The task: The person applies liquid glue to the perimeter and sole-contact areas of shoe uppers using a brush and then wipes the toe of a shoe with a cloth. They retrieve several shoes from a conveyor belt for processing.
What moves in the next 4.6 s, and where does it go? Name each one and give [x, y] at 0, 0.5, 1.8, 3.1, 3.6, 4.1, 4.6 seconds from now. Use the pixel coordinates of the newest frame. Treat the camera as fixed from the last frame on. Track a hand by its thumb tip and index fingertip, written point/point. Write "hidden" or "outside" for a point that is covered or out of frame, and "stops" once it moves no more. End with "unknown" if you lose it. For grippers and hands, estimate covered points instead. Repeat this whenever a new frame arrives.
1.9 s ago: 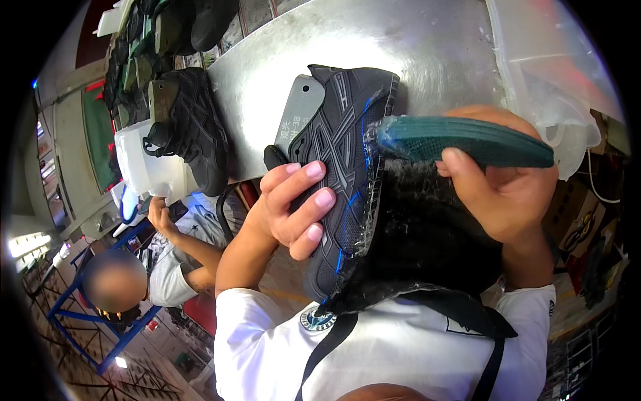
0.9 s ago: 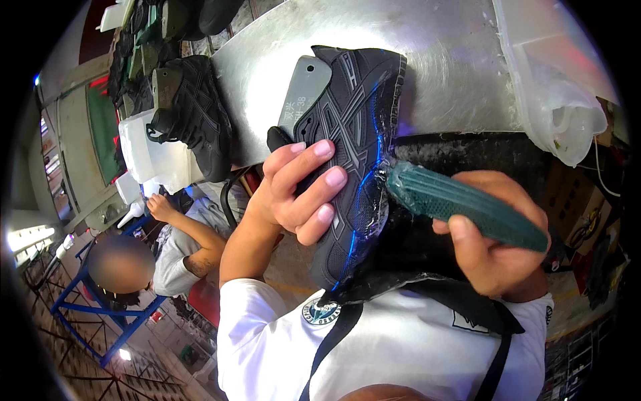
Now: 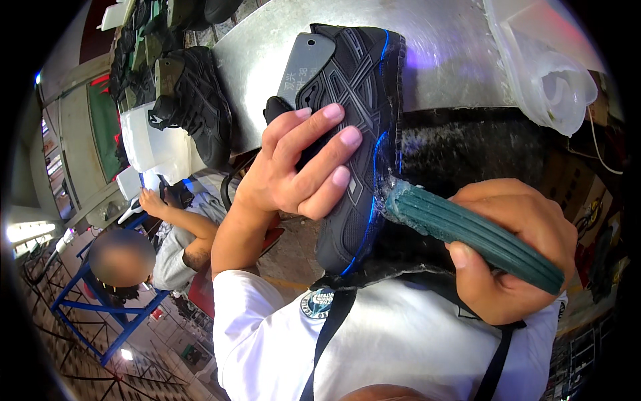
dark green glue brush: [471, 234] [454, 306] [516, 274] hidden [540, 22] hidden [530, 24]
black shoe upper on last: [356, 135] [359, 144] [366, 146] [422, 22] outside outside outside
left hand: [340, 164]/[339, 170] [339, 145]/[341, 138] [341, 127]/[345, 77] [368, 71]/outside [330, 74]/outside [308, 68]/outside [310, 60]/outside
right hand: [456, 238]/[467, 207] [440, 316]/[464, 278] [502, 296]/[524, 247] unknown

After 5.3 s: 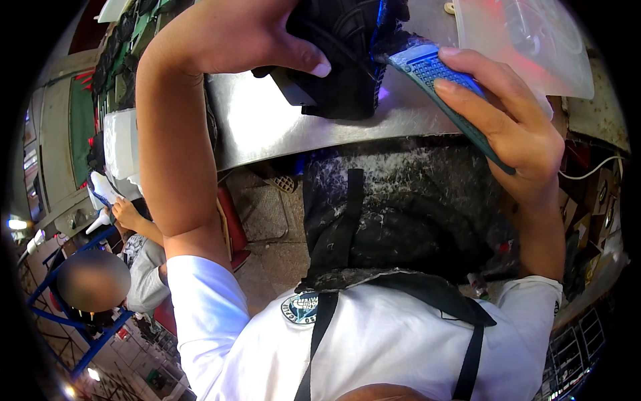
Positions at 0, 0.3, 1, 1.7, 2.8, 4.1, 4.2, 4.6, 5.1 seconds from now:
dark green glue brush: [449, 95] [472, 109] [450, 77] [466, 44] [566, 151] [489, 237] [513, 200] [529, 188] [507, 200]
black shoe upper on last: [340, 48] [345, 44] [331, 49] [324, 25] [282, 48] [349, 146] [347, 148] [349, 150] [343, 138]
left hand: [319, 62]/outside [294, 88]/[340, 15] [322, 65]/outside [315, 70]/outside [314, 144]/[285, 49] [295, 147]/[339, 45] [296, 156]/[343, 47] [304, 170]/[348, 43] [298, 152]/[340, 33]
right hand: [458, 114]/[446, 84] [484, 120]/[478, 89] [449, 89]/[445, 55] [472, 56]/[450, 31] [579, 155]/[571, 137] [506, 256]/[492, 213] [525, 231]/[525, 177] [516, 211]/[528, 158] [498, 215]/[517, 178]

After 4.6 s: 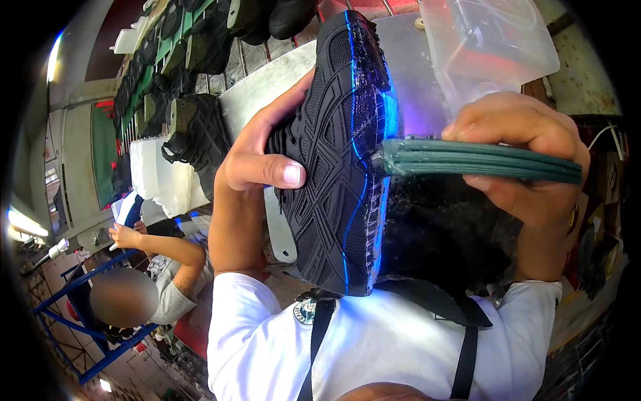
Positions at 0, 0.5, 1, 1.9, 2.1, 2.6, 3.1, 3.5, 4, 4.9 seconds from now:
dark green glue brush: [477, 161] [463, 178] [461, 173] [458, 198] [470, 209] [505, 203] [540, 178] [538, 183] [499, 186] [488, 204]
black shoe upper on last: [335, 160] [331, 152] [326, 145] [327, 156] [327, 154] [318, 166] [305, 172] [303, 188] [315, 197] [312, 186]
left hand: [298, 174]/[332, 77] [293, 162]/[325, 69] [291, 153]/[309, 62] [296, 132]/[313, 72] [287, 121]/[314, 81] [255, 120]/[295, 109] [279, 168]/[310, 169] [305, 202]/[335, 217] [321, 210]/[355, 224] [244, 169]/[285, 111]
right hand: [470, 185]/[468, 136] [460, 194]/[466, 157] [454, 204]/[460, 165] [464, 228]/[456, 180] [473, 243]/[465, 184] [514, 231]/[493, 162] [551, 125]/[502, 52] [491, 201]/[459, 132] [526, 216]/[507, 205] [511, 251]/[481, 187]

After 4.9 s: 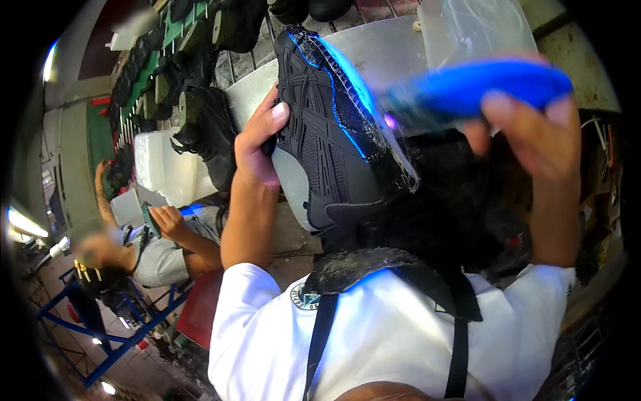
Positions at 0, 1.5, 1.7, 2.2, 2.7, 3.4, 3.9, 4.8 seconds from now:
dark green glue brush: [473, 92] [426, 89] [429, 85] [430, 93] [416, 62] [455, 126] [492, 105] [515, 128]
black shoe upper on last: [333, 135] [293, 129] [286, 127] [289, 144] [304, 136] [286, 122] [240, 56] outside
left hand: [278, 112]/[308, 77] [263, 132]/[280, 121] [272, 138]/[295, 135] [299, 161]/[322, 171] [263, 126]/[291, 101] [245, 115]/[268, 84] [189, 94]/[196, 58] outside
right hand: [499, 115]/[467, 89] [432, 18]/[415, 4] [425, 15]/[408, 3] [435, 116]/[412, 94] [436, 59]/[416, 45] [466, 136]/[447, 94] [509, 119]/[498, 87] [522, 148]/[527, 121]

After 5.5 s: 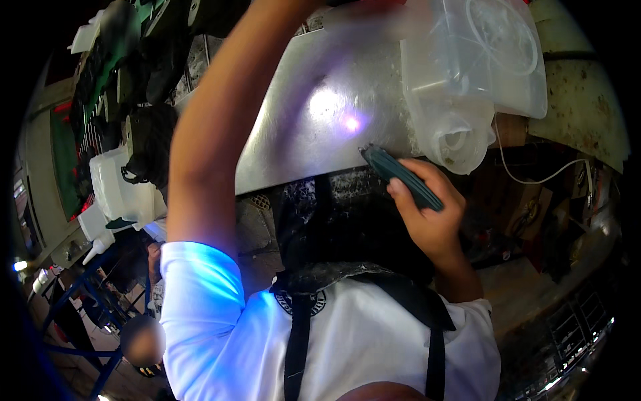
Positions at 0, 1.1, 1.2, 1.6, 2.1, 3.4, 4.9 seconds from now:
dark green glue brush: [403, 177] [545, 42] [536, 35] [538, 34] [538, 158] [366, 150] [363, 130]
black shoe upper on last: hidden outside outside outside [215, 98] [281, 185] [282, 173]

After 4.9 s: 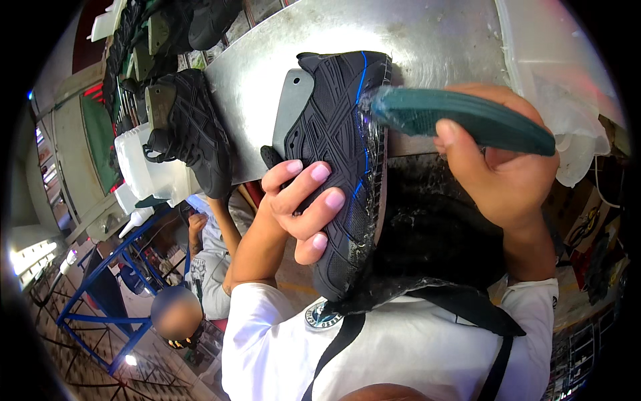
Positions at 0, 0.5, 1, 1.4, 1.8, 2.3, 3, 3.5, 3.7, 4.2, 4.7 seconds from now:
dark green glue brush: [459, 117] [457, 158] [449, 226] [451, 251] [453, 292] [481, 228] [478, 253] [502, 260] [505, 273] [469, 362] outside
black shoe upper on last: [339, 165] [340, 165] [341, 169] [343, 169] [348, 177] [351, 176] [355, 186] [359, 196] [363, 199] [372, 210] [407, 188]
left hand: [363, 201]/[312, 240] [379, 198]/[336, 253] [364, 207]/[341, 249] [353, 213]/[349, 236] [353, 212]/[351, 230] [345, 223]/[357, 192] [357, 209]/[364, 220] [357, 196]/[365, 198] [360, 189]/[367, 197] [376, 165]/[378, 171] [401, 173]/[400, 89]
right hand: [449, 126]/[449, 94] [452, 167]/[451, 144] [443, 233]/[443, 204] [443, 255]/[446, 227] [440, 295]/[458, 268] [475, 233]/[473, 219] [477, 273]/[479, 237] [503, 277]/[502, 244] [508, 288]/[514, 261] [462, 367]/[484, 345] outside/[541, 400]

